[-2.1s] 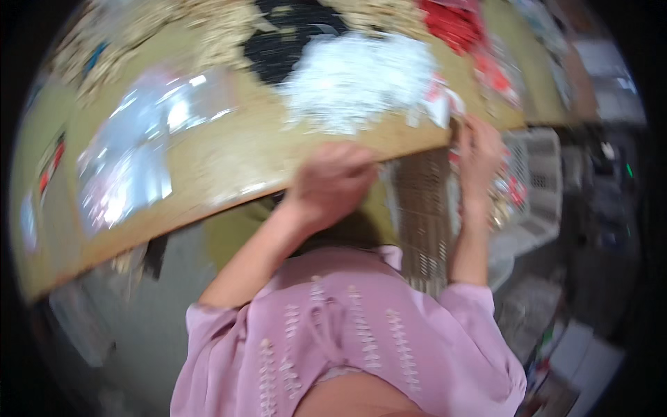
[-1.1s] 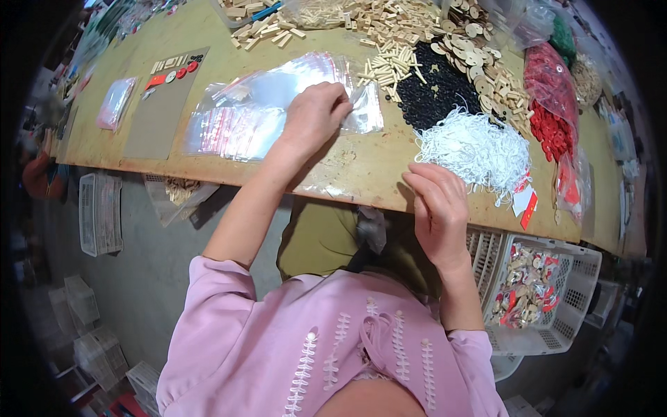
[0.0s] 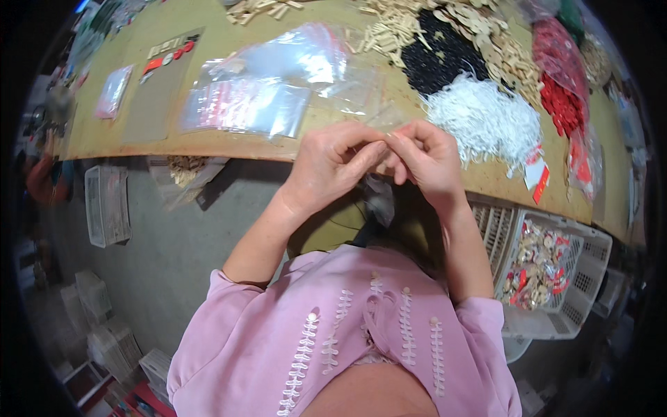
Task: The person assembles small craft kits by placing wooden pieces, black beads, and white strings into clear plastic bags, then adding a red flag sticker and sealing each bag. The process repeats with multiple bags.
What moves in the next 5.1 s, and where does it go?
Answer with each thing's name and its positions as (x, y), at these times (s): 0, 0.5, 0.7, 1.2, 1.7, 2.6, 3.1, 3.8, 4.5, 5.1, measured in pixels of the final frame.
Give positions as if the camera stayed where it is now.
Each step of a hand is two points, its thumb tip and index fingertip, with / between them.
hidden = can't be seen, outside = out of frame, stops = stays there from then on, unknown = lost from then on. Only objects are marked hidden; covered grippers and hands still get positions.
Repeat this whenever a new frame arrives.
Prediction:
clear zip bag: (380, 119) (366, 133) (338, 129) (305, 92) (360, 76) (359, 86) (359, 60) (360, 92) (365, 90) (372, 58)
bunch of wooden blocks: hidden hidden hidden (257, 0) (263, 4) (314, 11) (359, 24) (357, 108) (358, 107) (370, 71)
thin wooden dowels: hidden hidden hidden hidden hidden hidden hidden (382, 27) (381, 16) (379, 13)
left hand: (383, 149)/(378, 143) (372, 165)/(367, 162) (345, 163)/(336, 157) (255, 5)/outside (261, 8)/(262, 4) (366, 12)/(373, 1) (351, 30)/(359, 21) (380, 28)/(377, 22) (382, 15)/(377, 8) (376, 13)/(377, 10)
right hand: (385, 134)/(385, 143) (398, 136)/(397, 152) (370, 151)/(368, 132) (343, 92)/(334, 87) (367, 69)/(362, 63) (350, 79)/(347, 73) (366, 63)/(363, 59) (354, 82)/(346, 78) (352, 79)/(345, 77) (384, 50)/(380, 45)

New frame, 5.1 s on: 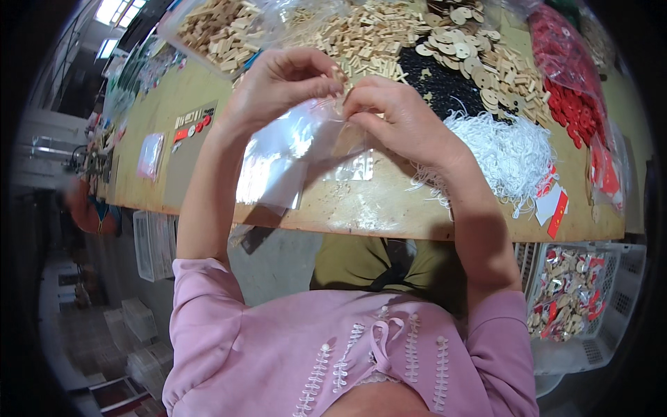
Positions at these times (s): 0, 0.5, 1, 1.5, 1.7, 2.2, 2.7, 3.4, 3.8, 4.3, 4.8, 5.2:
clear zip bag: (337, 136) (337, 141) (346, 202) (340, 203) (336, 204) (337, 204) (337, 203) (336, 203) (338, 204) (333, 204) (345, 147) (345, 145)
bunch of wooden blocks: (345, 143) (341, 147) (355, 208) (352, 209) (348, 210) (350, 209) (349, 208) (349, 208) (349, 208) (345, 210) (355, 158) hidden
thin wooden dowels: (339, 83) (343, 121) (346, 228) (343, 227) (340, 227) (342, 228) (341, 227) (341, 227) (342, 226) (338, 229) hidden hidden
handful of black beads: hidden hidden (436, 87) (418, 84) (400, 79) (400, 99) (401, 99) (408, 95) (406, 93) (364, 83) (325, 69) (336, 87)
left hand: (334, 86)/(337, 80) (326, 66)/(328, 65) (435, 99)/(446, 77) (424, 74)/(426, 79) (395, 61)/(413, 77) (391, 76)/(413, 88) (394, 96)/(414, 90) (405, 87)/(411, 89) (401, 84)/(411, 86) (349, 69)/(388, 69) (302, 39)/(335, 46) (311, 38)/(356, 56)
right hand: (354, 118)/(351, 113) (358, 114)/(349, 110) (349, 179)/(337, 179) (346, 178)/(336, 177) (338, 177)/(334, 177) (344, 182)/(333, 182) (346, 181)/(334, 181) (341, 181)/(337, 181) (346, 180)/(339, 182) (346, 183)/(341, 181) (359, 137)/(355, 131) (363, 129)/(356, 123)

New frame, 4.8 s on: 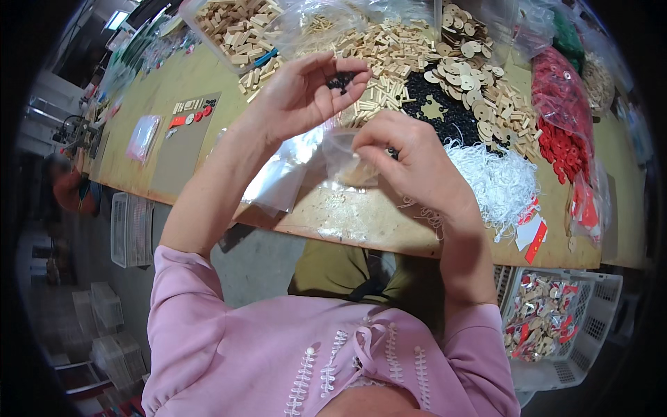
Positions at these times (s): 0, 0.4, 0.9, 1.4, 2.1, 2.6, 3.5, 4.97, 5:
clear zip bag: (350, 160) (349, 157) (339, 161) (365, 182) (500, 234) (510, 232) (517, 236) (510, 231) (510, 231)
handful of black beads: (340, 81) (351, 101) (335, 167) (402, 195) (488, 235) (495, 236) (506, 236) (496, 229) (496, 229)
wooden disc and small wooden pieces: hidden hidden hidden hidden (502, 123) (518, 134) (529, 141) (512, 113) (512, 113)
left hand: (324, 48)/(354, 61) (336, 50)/(375, 75) (325, 48)/(377, 77) (419, 89)/(423, 84) (499, 117)/(498, 111) (514, 138)/(523, 132) (528, 152)/(525, 144) (510, 117)/(511, 107) (509, 117)/(511, 108)
right hand: (364, 152)/(361, 145) (368, 145)/(362, 138) (363, 145)/(360, 143) (385, 204)/(382, 193) (512, 252)/(515, 247) (519, 251)/(520, 247) (527, 253)/(530, 249) (520, 253)/(528, 245) (520, 252)/(528, 244)

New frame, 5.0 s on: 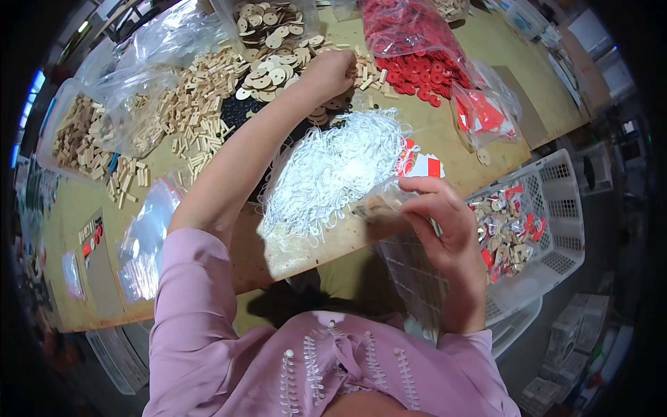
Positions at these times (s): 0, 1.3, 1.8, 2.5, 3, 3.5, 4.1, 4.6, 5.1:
clear zip bag: (381, 202) (371, 204) (342, 241) (354, 229) (354, 224) (357, 204) (368, 245) (331, 222) (329, 212)
handful of black beads: (362, 211) hidden (320, 255) hidden hidden hidden hidden (317, 251) (311, 242)
wooden disc and small wooden pieces: (353, 71) (391, 164) (349, 245) (354, 236) (353, 228) hidden hidden hidden hidden
red plastic discs: hidden hidden hidden (439, 93) (430, 93) (382, 185) (376, 220) (339, 211) (332, 216)
left hand: (351, 77)/(350, 67) (381, 178)/(378, 161) (339, 228)/(340, 213) (337, 255)/(335, 246) (338, 252)/(341, 242) (344, 226)/(337, 217) (362, 248)/(355, 237) (330, 206)/(322, 198) (333, 205)/(323, 199)
right hand: (407, 215)/(410, 204) (400, 208)/(399, 202) (377, 235)/(371, 230) (432, 98)/(444, 91) (421, 98)/(429, 93) (385, 188)/(376, 177) (377, 230)/(373, 226) (477, 162)/(469, 151) (437, 171)/(443, 151)

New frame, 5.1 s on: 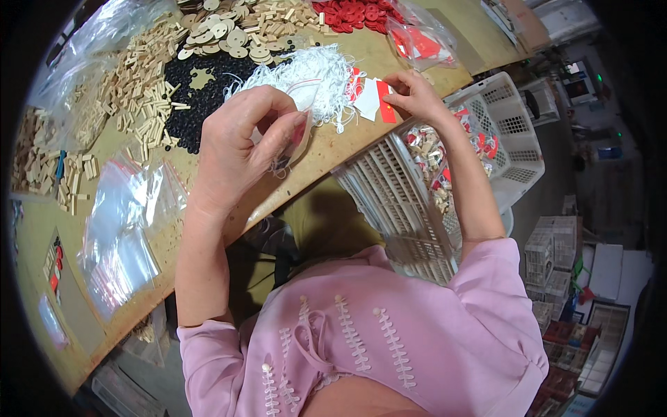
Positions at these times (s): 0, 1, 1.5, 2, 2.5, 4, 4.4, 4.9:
clear zip bag: (295, 127) (311, 146) (309, 176) (301, 175) (300, 185) (300, 225) (292, 225) (256, 226)
handful of black beads: (281, 164) (288, 177) (286, 198) (283, 200) hidden hidden hidden hidden
red plastic discs: (298, 131) (314, 152) (311, 178) hidden hidden hidden hidden hidden
red flag sticker: (386, 102) (391, 62) (337, 114) (314, 149) (297, 189) (301, 229) (295, 228) (275, 236)
white string: hidden hidden hidden hidden hidden hidden (195, 145) (257, 220)
left hand: (298, 118)/(286, 115) (315, 139)/(306, 135) (308, 161)/(302, 158) (298, 160)/(293, 154) (299, 162)/(291, 156) (243, 139)/(233, 130) (175, 147)/(177, 136) (241, 229)/(242, 222)
right hand: (384, 99)/(386, 81) (436, 55)/(424, 41) (379, 71)/(359, 64) (337, 97)/(327, 100) (322, 165)/(313, 170) (319, 231)/(317, 231) (314, 229)/(310, 227) (274, 235)/(254, 230)

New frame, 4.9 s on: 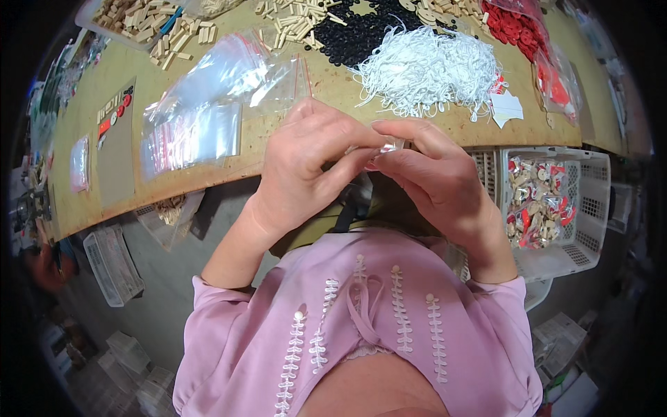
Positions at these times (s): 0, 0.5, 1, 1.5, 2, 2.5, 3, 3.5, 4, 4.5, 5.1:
clear zip bag: (381, 153) (359, 157) (347, 154) (350, 150) (368, 153) (392, 152) (426, 149) (468, 151) hidden hidden hidden
clear zip bag: (282, 85) (282, 85) (282, 85) (282, 85) (282, 85) (282, 85) (282, 85) (285, 77) (333, 115) (331, 121) (313, 124)
red plastic discs: hidden hidden hidden (367, 157) (384, 159) hidden hidden hidden hidden hidden hidden
red flag sticker: (387, 174) (367, 168) (344, 164) (351, 158) (366, 161) (393, 160) (435, 149) (481, 152) hidden hidden hidden
white string: (387, 148) (345, 161) hidden hidden hidden hidden (414, 153) (460, 159) hidden hidden hidden
left hand: (364, 149)/(373, 141) (360, 182)/(359, 141) (343, 132)/(343, 130) (342, 128)/(335, 120) (359, 134)/(352, 127) (358, 158)/(353, 153) (299, 100)/(294, 102) (290, 93)/(285, 95) (315, 129)/(310, 127) (345, 157)/(338, 145) (309, 145)/(310, 132)
right hand: (392, 171)/(378, 156) (383, 156)/(376, 149) (364, 152)/(361, 146) (384, 126)/(377, 111) (395, 122)/(386, 120) (423, 128)/(412, 127) (467, 120)/(453, 115) (513, 151)/(505, 143) (438, 152)/(427, 150) (346, 140)/(346, 146) (341, 134)/(346, 154)

